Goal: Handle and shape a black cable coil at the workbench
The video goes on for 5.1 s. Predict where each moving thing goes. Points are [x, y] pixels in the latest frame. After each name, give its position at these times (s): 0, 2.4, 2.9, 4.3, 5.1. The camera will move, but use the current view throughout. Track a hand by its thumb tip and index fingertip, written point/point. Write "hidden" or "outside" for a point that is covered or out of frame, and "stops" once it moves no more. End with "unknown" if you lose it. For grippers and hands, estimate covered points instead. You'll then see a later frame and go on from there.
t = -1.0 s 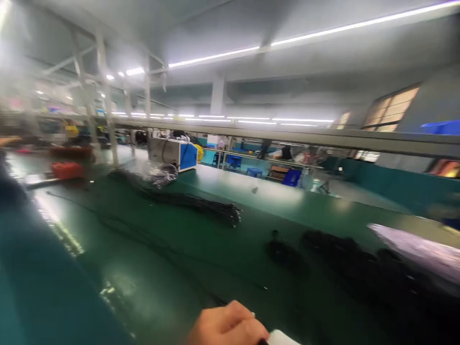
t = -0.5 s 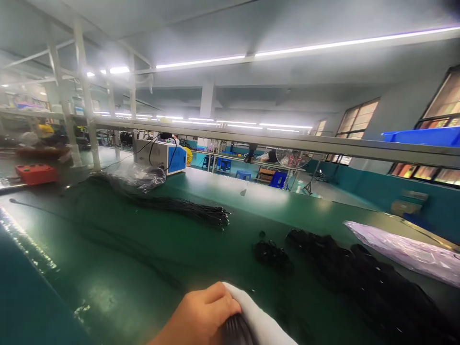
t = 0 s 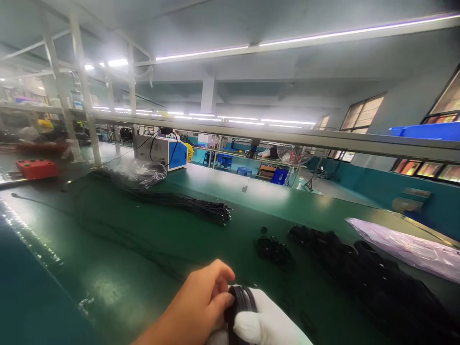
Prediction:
coiled black cable: [241, 309] hidden [250, 316] [255, 304] [249, 296]

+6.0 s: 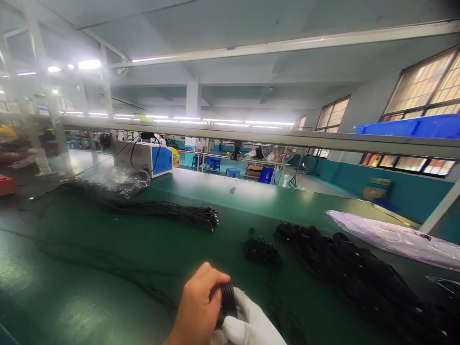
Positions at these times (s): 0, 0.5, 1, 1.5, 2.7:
coiled black cable: [228, 303] [235, 319] [230, 320] [226, 320] [228, 300]
left hand: [216, 286]/[232, 284] [220, 308]/[233, 281] [229, 290]/[232, 287] [228, 288]/[225, 293] [214, 280]/[219, 268]
right hand: [229, 321]/[215, 294] [248, 299]/[209, 316] [232, 288]/[217, 303] [229, 298]/[215, 306] [232, 310]/[222, 290]

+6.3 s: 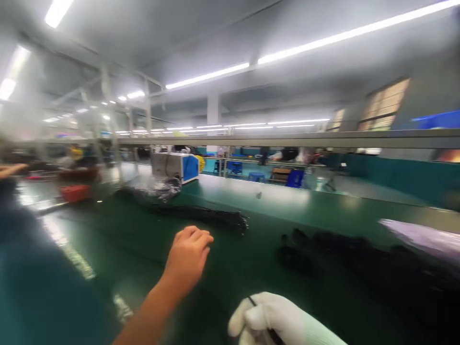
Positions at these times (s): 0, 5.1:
long black cable: [264, 322] [289, 311]
left hand: [213, 253]/[222, 250] [252, 294]/[260, 310]

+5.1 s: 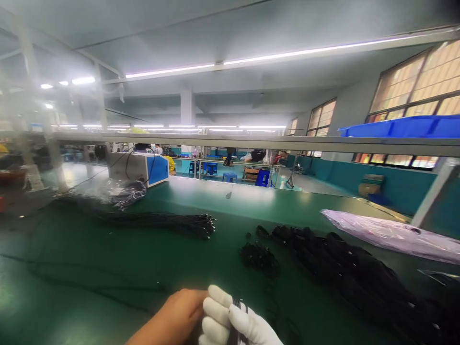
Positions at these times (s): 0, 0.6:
left hand: [208, 306]/[216, 321] [226, 324]/[224, 339]
right hand: [244, 307]/[229, 302] [241, 285]/[232, 273]

